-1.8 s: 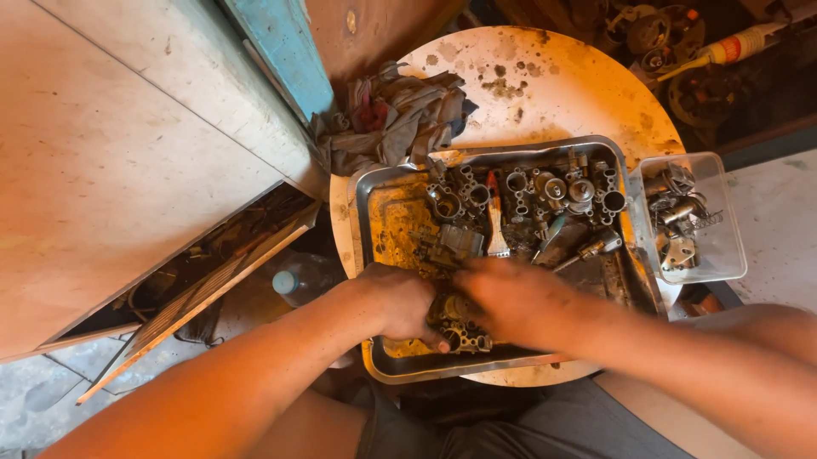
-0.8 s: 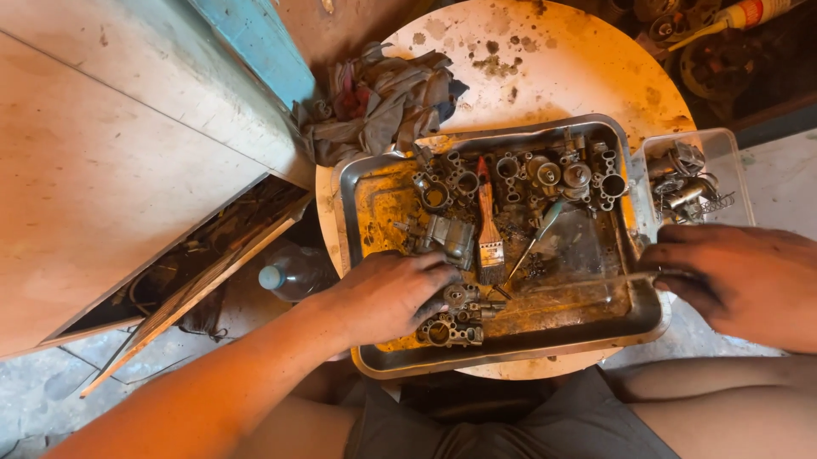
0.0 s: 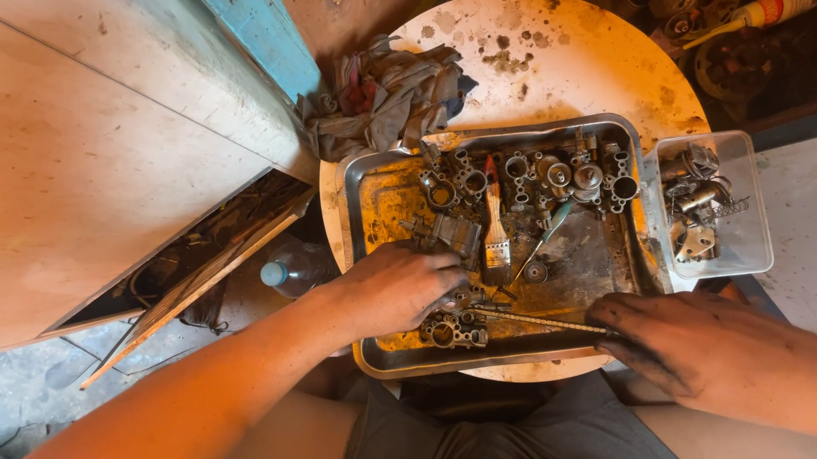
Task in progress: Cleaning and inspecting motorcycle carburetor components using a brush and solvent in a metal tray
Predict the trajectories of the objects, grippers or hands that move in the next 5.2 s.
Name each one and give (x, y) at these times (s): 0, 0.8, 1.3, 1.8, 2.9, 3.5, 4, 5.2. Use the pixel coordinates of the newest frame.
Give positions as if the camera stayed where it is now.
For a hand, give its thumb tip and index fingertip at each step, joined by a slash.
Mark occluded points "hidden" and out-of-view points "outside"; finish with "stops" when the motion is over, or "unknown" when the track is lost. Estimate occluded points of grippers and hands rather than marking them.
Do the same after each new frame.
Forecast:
long screwdriver with dark handle: (574, 326) (531, 349) (548, 342) (627, 296) (654, 289) (601, 292) (535, 264) (535, 264)
carburetor body with round bores: (457, 317) (455, 312) (452, 310) (455, 309) (461, 312) (460, 312) (470, 306) (468, 310)
left hand: (427, 309)/(463, 281) (441, 308)/(446, 291) (424, 295)/(460, 268) (428, 296)/(459, 273) (452, 290)/(462, 277) (435, 312)/(468, 268) (434, 313)/(469, 268) (448, 331)/(444, 275)
right hand: (617, 355)/(590, 314) (589, 405)/(554, 346) (579, 385)/(562, 335) (662, 320)/(640, 290) (675, 302)/(672, 303) (632, 291)/(599, 268) (540, 303)/(525, 269) (507, 292)/(460, 288)

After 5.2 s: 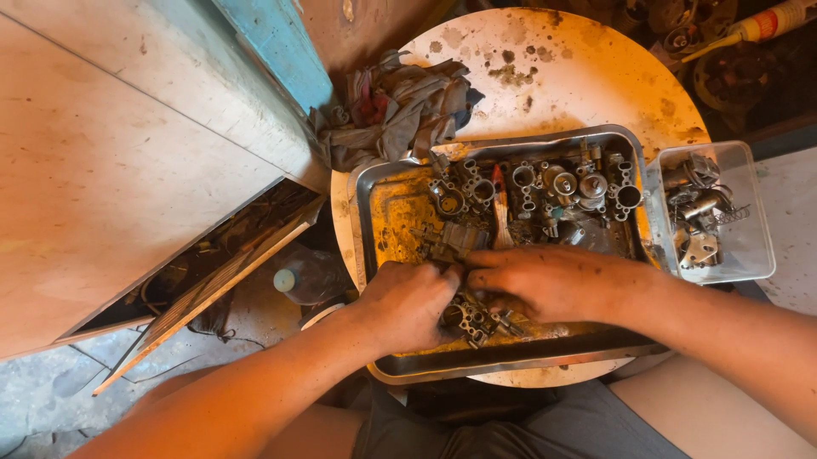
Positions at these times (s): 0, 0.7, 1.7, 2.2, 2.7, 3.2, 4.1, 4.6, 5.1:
clear plastic bottle with blue cap: (308, 275) (308, 275) (307, 270) (215, 300) (564, 224) (653, 121) (577, 131) stops
left hand: (455, 335)/(450, 280) (443, 342)/(434, 323) (299, 284)/(282, 263) (161, 275)/(73, 390) unknown
right hand: (511, 296)/(466, 293) (514, 304)/(467, 305) (546, 289)/(532, 244) (548, 336)/(521, 302) (701, 302)/(487, 257) (723, 144)/(627, 93) (540, 200)/(551, 153) (515, 230)/(553, 160) (519, 244)/(550, 167)

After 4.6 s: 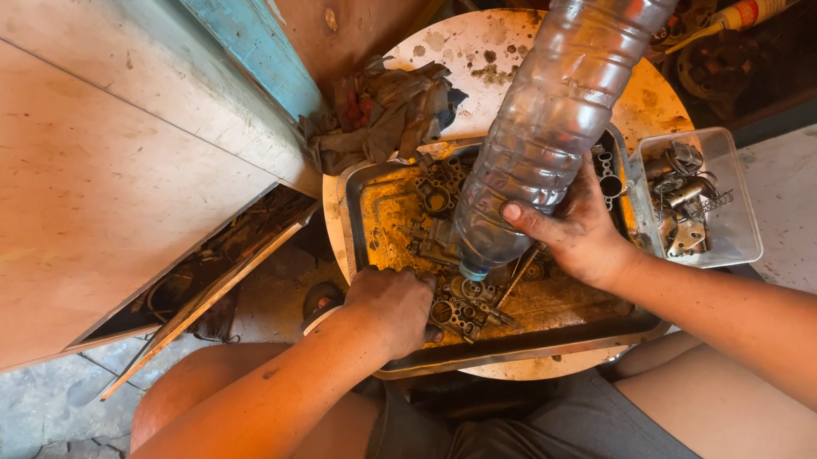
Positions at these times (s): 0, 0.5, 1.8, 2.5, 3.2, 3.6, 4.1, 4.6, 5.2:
clear plastic bottle with blue cap: (553, 121) (553, 124) (558, 123) (570, 124) (175, 250) (254, 272) (311, 257) (320, 254) (324, 262)
left hand: (427, 336)/(416, 300) (439, 335)/(420, 295) (440, 331)/(422, 285) (509, 281)/(495, 233) (124, 214)/(125, 225) (214, 263)/(174, 250) (301, 273)/(279, 262) (322, 257)/(309, 221) (318, 274)/(311, 234)
right hand: (494, 217)/(530, 149) (499, 231)/(528, 156) (500, 219)/(532, 145) (603, 121)/(525, 120) (576, 264)/(552, 230) (607, 259)/(562, 254) (536, 282)/(524, 259) (517, 286)/(497, 278) (523, 292)/(503, 282)

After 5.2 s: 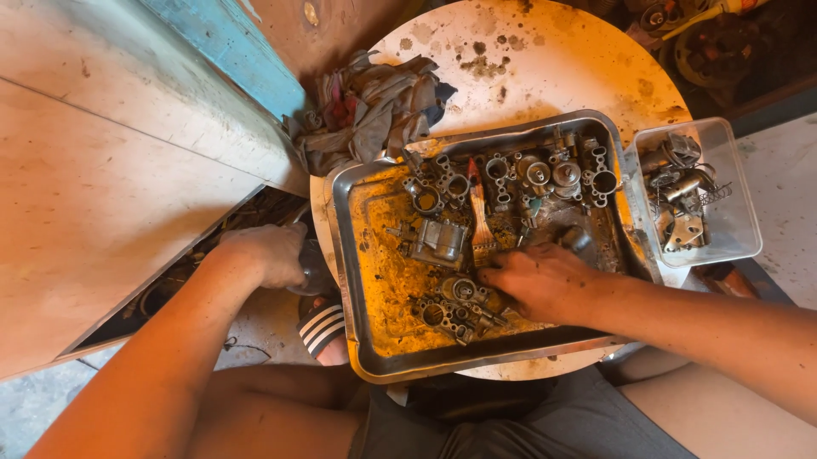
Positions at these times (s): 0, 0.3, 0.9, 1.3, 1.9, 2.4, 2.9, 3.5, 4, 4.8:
left hand: (303, 281)/(296, 238) (297, 281)/(292, 245) (303, 274)/(297, 239) (300, 275)/(296, 246) (307, 277)/(296, 246) (309, 278)/(296, 245) (308, 276)/(296, 244) (306, 273)/(294, 244) (305, 275)/(294, 244) (303, 305)/(290, 236)
right hand: (514, 295)/(494, 284) (525, 301)/(495, 280) (485, 291)/(463, 276) (479, 290)/(459, 288) (481, 296)/(458, 299) (485, 295)/(462, 297) (488, 287)/(458, 286) (481, 298)/(457, 288) (466, 302)/(457, 284) (479, 303)/(465, 289)

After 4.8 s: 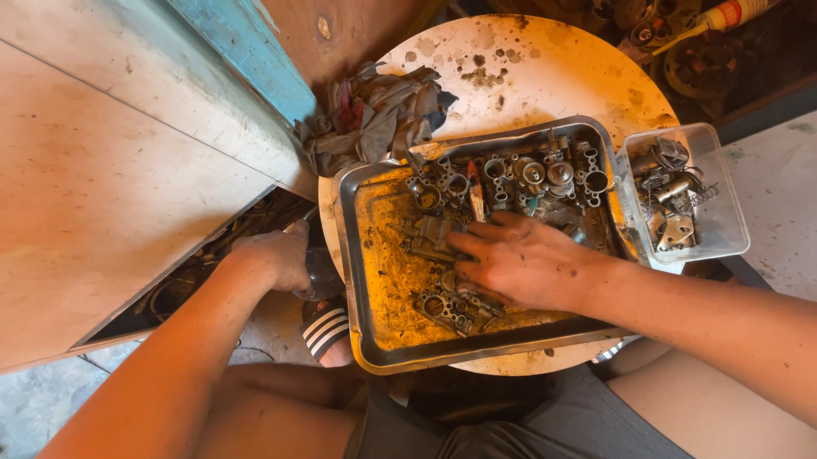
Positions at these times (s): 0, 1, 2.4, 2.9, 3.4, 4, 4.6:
left hand: (312, 293)/(301, 229) (284, 270)/(282, 236) (441, 319)/(424, 267) (446, 323)/(433, 276) (468, 280)/(456, 270) (464, 283)/(468, 255) (462, 284)/(486, 244)
right hand: (478, 287)/(466, 275) (489, 288)/(466, 282) (476, 287)/(466, 276) (460, 283)/(473, 264) (509, 204)/(498, 156) (535, 211)/(520, 165) (536, 222)/(518, 182)

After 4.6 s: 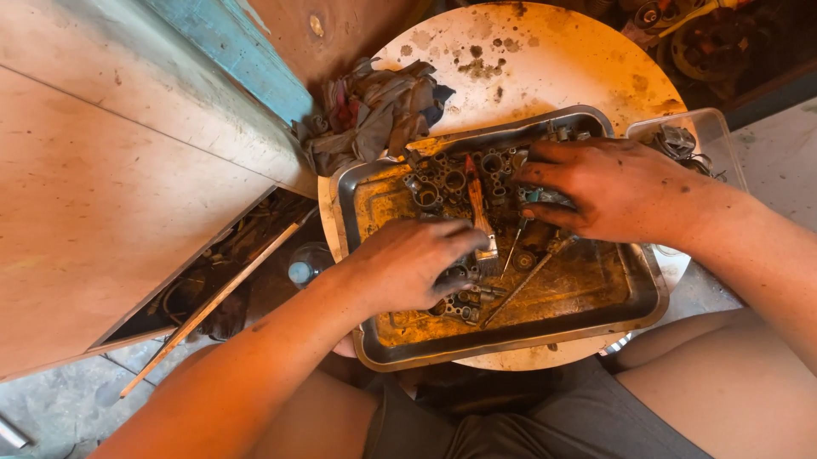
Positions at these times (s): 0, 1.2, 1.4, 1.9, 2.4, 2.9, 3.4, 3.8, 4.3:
carburetor body with round bores: (457, 297) (458, 297) (459, 295) (454, 289) (448, 291) stops
left hand: (457, 282)/(481, 241) (449, 268)/(443, 261) (421, 279)/(493, 259) (454, 321)/(417, 273) (445, 331)/(408, 304) (435, 329)/(403, 305) (431, 332)/(401, 311) (434, 331)/(398, 314) (441, 329)/(401, 275)
right hand: (530, 218)/(511, 176) (525, 224)/(507, 186) (523, 227)/(513, 189) (474, 273)/(483, 245) (444, 287)/(435, 249) (447, 279)/(446, 264) (476, 280)/(453, 272) (465, 290)/(448, 275) (485, 261)/(463, 230)

